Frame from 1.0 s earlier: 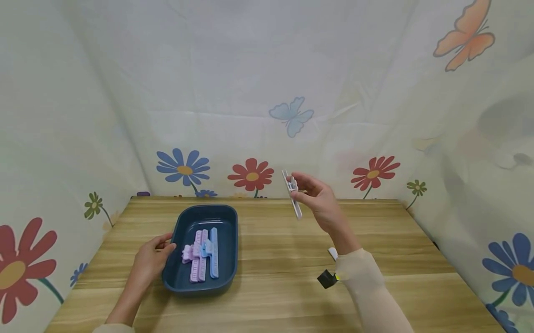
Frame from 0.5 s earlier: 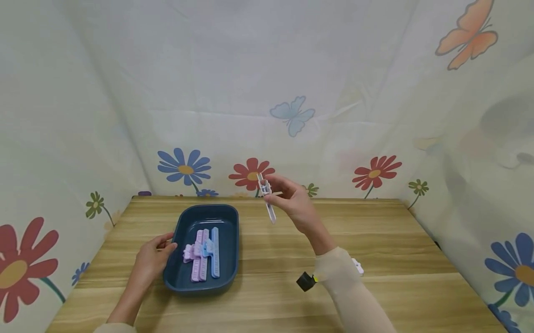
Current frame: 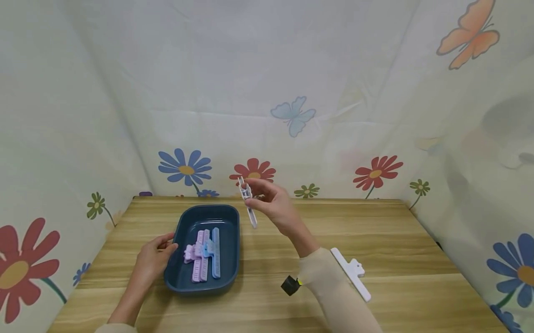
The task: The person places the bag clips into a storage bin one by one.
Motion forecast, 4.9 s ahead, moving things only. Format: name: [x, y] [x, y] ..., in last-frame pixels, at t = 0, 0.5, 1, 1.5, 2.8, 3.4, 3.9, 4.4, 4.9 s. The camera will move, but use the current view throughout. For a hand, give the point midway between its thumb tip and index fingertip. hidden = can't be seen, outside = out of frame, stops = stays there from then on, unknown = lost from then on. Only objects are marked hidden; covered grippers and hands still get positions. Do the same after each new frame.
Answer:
transparent bag clip with gold trim: [248, 202] [239, 201] [233, 202] [229, 219] [220, 248] stops
right hand: [241, 191] [233, 190] [228, 191] [223, 205] [222, 230] [223, 228] [229, 218] [246, 212] [260, 207]

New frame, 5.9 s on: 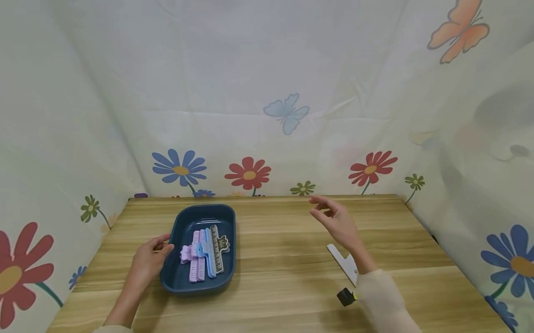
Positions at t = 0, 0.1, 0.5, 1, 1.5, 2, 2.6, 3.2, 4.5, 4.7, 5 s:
right hand: [304, 203] [309, 203] [327, 206] [345, 208] [356, 212] [354, 217] [349, 232] [342, 249] [343, 260] stops

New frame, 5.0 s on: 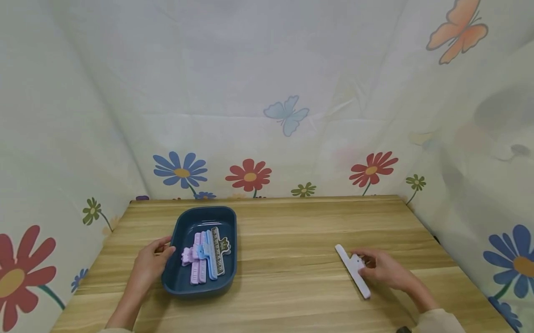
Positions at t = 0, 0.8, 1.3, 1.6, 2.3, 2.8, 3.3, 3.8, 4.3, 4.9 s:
white bag clip: [354, 270] [356, 251] [362, 222] [364, 213] [362, 212] [352, 212] [331, 208] [307, 207] [285, 211] [256, 215]
right hand: [346, 259] [346, 238] [352, 212] [353, 204] [351, 202] [341, 201] [320, 199] [297, 197] [274, 200] [246, 205]

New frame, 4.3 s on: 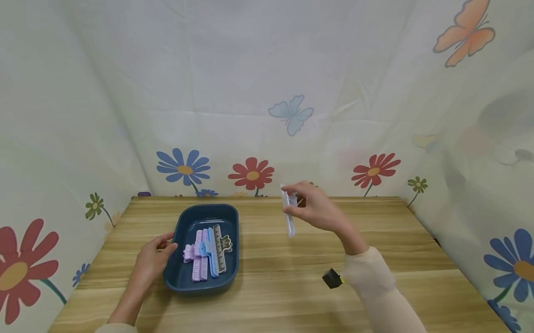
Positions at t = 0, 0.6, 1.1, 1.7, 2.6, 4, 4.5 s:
white bag clip: [289, 210] [260, 214] [239, 221] [224, 225] [221, 233] [212, 248] [212, 247]
right hand: [277, 199] [249, 204] [228, 209] [213, 211] [210, 223] [208, 235] [213, 231]

